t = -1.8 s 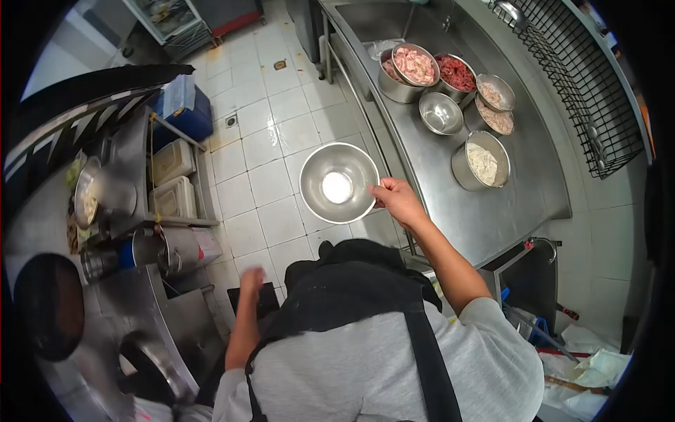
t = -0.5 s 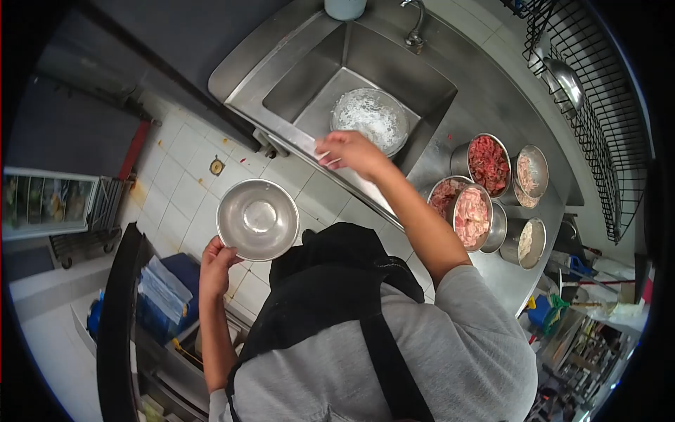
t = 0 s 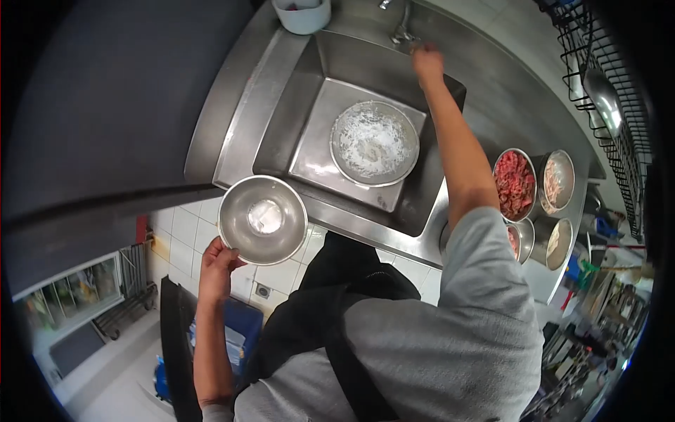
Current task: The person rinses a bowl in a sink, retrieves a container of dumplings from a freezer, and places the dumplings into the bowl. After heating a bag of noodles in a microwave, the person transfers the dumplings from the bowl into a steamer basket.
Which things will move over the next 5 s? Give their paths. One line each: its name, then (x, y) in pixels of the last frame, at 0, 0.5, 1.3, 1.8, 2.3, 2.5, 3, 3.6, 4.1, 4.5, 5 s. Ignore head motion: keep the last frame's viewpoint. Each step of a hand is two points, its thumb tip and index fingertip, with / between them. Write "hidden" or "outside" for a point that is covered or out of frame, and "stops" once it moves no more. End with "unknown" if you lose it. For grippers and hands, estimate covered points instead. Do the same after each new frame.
stainless steel bowl: (263, 219) (333, 78) (379, 65) (315, 93) (181, 224) (151, 268) (180, 337) (193, 345) (159, 314) (132, 310) (129, 302)
gray freezer door: (73, 223) (73, 223) (73, 223) (73, 223) (73, 223) (73, 223) (73, 223) (73, 223) (73, 223) (73, 223) (49, 220)
left hand: (235, 249)/(239, 241) (306, 92)/(302, 94) (349, 74)/(348, 74) (281, 106)/(282, 103) (168, 240)/(163, 242) (154, 292)/(151, 292) (192, 343)/(193, 341) (192, 340)/(193, 336) (163, 315)/(165, 312) (136, 308)/(137, 308) (131, 300)/(133, 299)
right hand: (414, 45)/(417, 46) (411, 46)/(411, 44) (413, 43)/(410, 44) (433, 41)/(426, 45) (242, 196)/(250, 196) (181, 274)/(193, 266) (126, 289)/(131, 280) (70, 249)/(72, 246) (41, 239)/(40, 231) (28, 202)/(31, 193) (29, 206)/(32, 199)

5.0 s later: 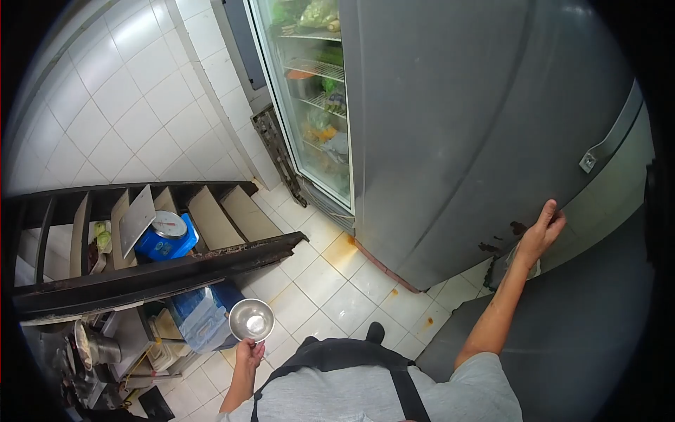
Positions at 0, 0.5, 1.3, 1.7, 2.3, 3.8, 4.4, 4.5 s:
stainless steel bowl: (251, 321) (274, 332) (295, 339) (354, 291) (434, 222) (451, 198) (447, 194) (454, 197)
gray freezer door: (464, 137) (447, 157) (256, 143) (280, 186) stops
left hand: (252, 339)/(253, 339) (264, 346)/(266, 346) (276, 350)/(281, 350) (331, 307)/(336, 306) (385, 252)/(386, 256) (379, 248)/(381, 251) (372, 233)/(375, 236) (373, 233)/(375, 236)
right hand: (554, 203)/(551, 207) (403, 317)/(478, 297) (239, 316)/(239, 277) (390, 307)/(383, 280) (436, 247)/(443, 241) (449, 211)/(459, 208) (441, 210)/(447, 211) (450, 207)/(458, 205)

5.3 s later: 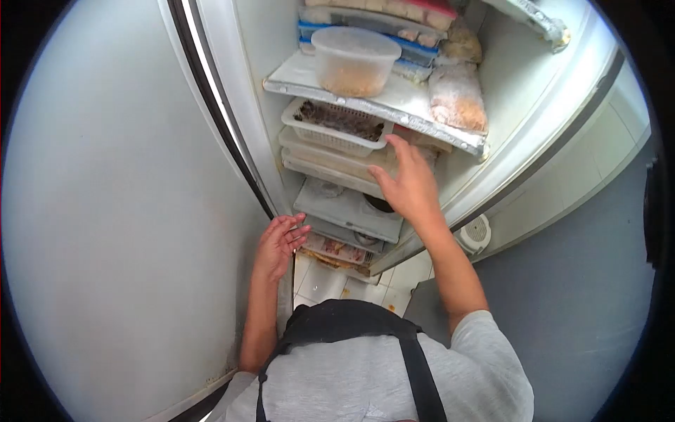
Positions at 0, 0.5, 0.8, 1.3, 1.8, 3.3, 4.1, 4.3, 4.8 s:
white plastic basket of shrimp: (337, 124) (339, 128) (329, 150) (333, 262) (329, 298) (339, 248) (336, 243) (334, 244) (334, 258)
left hand: (285, 221)/(292, 221) (322, 185)/(321, 170) (302, 183)/(310, 175) (287, 257)/(309, 259) (311, 294)/(309, 290) (301, 310)/(301, 310) stops
right hand: (377, 167)/(392, 141) (364, 141)/(375, 139) (369, 173)/(381, 172) (367, 278)/(371, 273) (358, 301)/(361, 294) (347, 256)/(346, 253) (345, 253)/(344, 251) (341, 252)/(340, 254) (344, 268)/(343, 268)

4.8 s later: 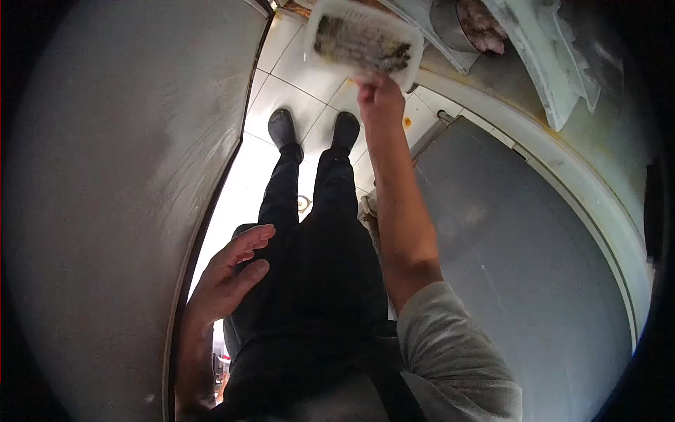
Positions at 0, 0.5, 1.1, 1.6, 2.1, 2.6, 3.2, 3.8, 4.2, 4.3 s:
white plastic basket of shrimp: (363, 45) (441, 17) (466, 16) (465, 22) hidden hidden hidden hidden hidden hidden
left hand: (267, 262)/(271, 228) (265, 242)/(271, 220) (262, 240)/(268, 219) (264, 248)/(269, 225) (293, 279)/(307, 239) unknown
right hand: (379, 74)/(377, 71) (480, 59)/(478, 57) (521, 41)/(522, 38) (488, 38)/(492, 33) (427, 80)/(436, 64) unknown

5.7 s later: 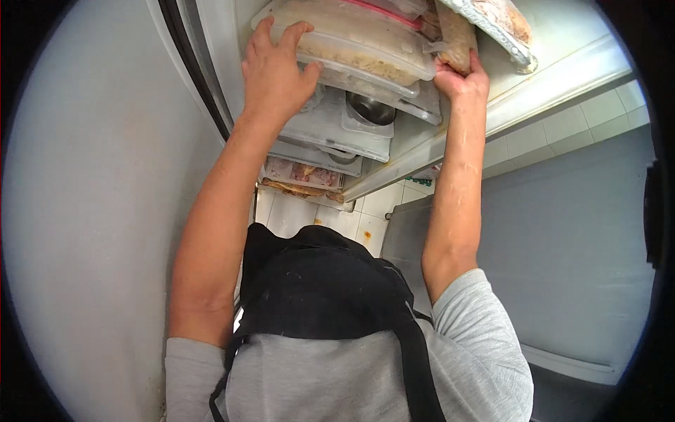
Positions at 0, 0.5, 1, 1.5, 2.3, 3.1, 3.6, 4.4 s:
clear bag of tan frozen food: (456, 44) (448, 93) (458, 100) stops
left hand: (314, 61)/(307, 24) (317, 64)/(313, 24) (320, 64)/(315, 22) (315, 62)/(308, 20) (330, 47)/(298, 20) (333, 45)/(305, 19) (356, 55)/(330, 16) (368, 55)/(334, 1)
right hand: (471, 51)/(460, 44) (453, 118)/(447, 110) (432, 113)/(452, 104) (451, 56)/(453, 48) (404, 36)/(407, 34) (403, 34)/(410, 33) (403, 37)/(406, 29) (438, 34)/(432, 36)

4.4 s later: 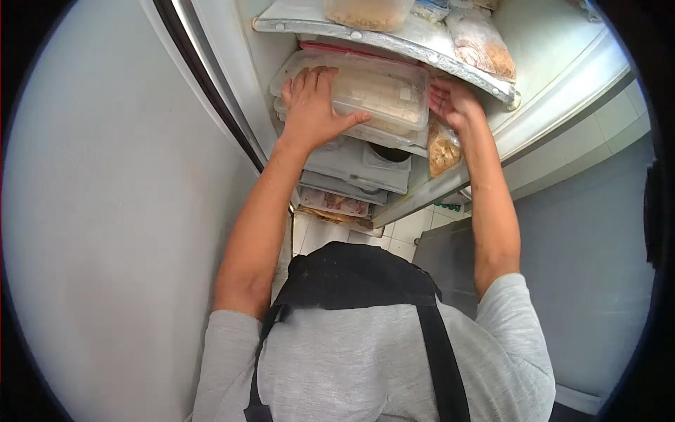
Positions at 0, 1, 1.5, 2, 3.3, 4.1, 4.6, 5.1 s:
translucent rectangular container lid: (351, 89) (365, 58) (367, 70) (368, 66) (364, 62) (367, 64) (367, 59) (369, 59)
left hand: (366, 116)/(335, 69) (337, 88)/(344, 65) (361, 90)/(352, 91) (367, 91)/(352, 92) (396, 90)/(384, 93) (394, 108)/(386, 99) (396, 100)/(396, 88) (392, 97)/(390, 81)
right hand: (435, 77)/(431, 79) (436, 88)/(431, 79) (420, 97)/(418, 93) (418, 99)/(414, 88) (417, 97)/(412, 87) (432, 93)/(451, 84) (433, 80)/(436, 77) (432, 80)/(436, 76)

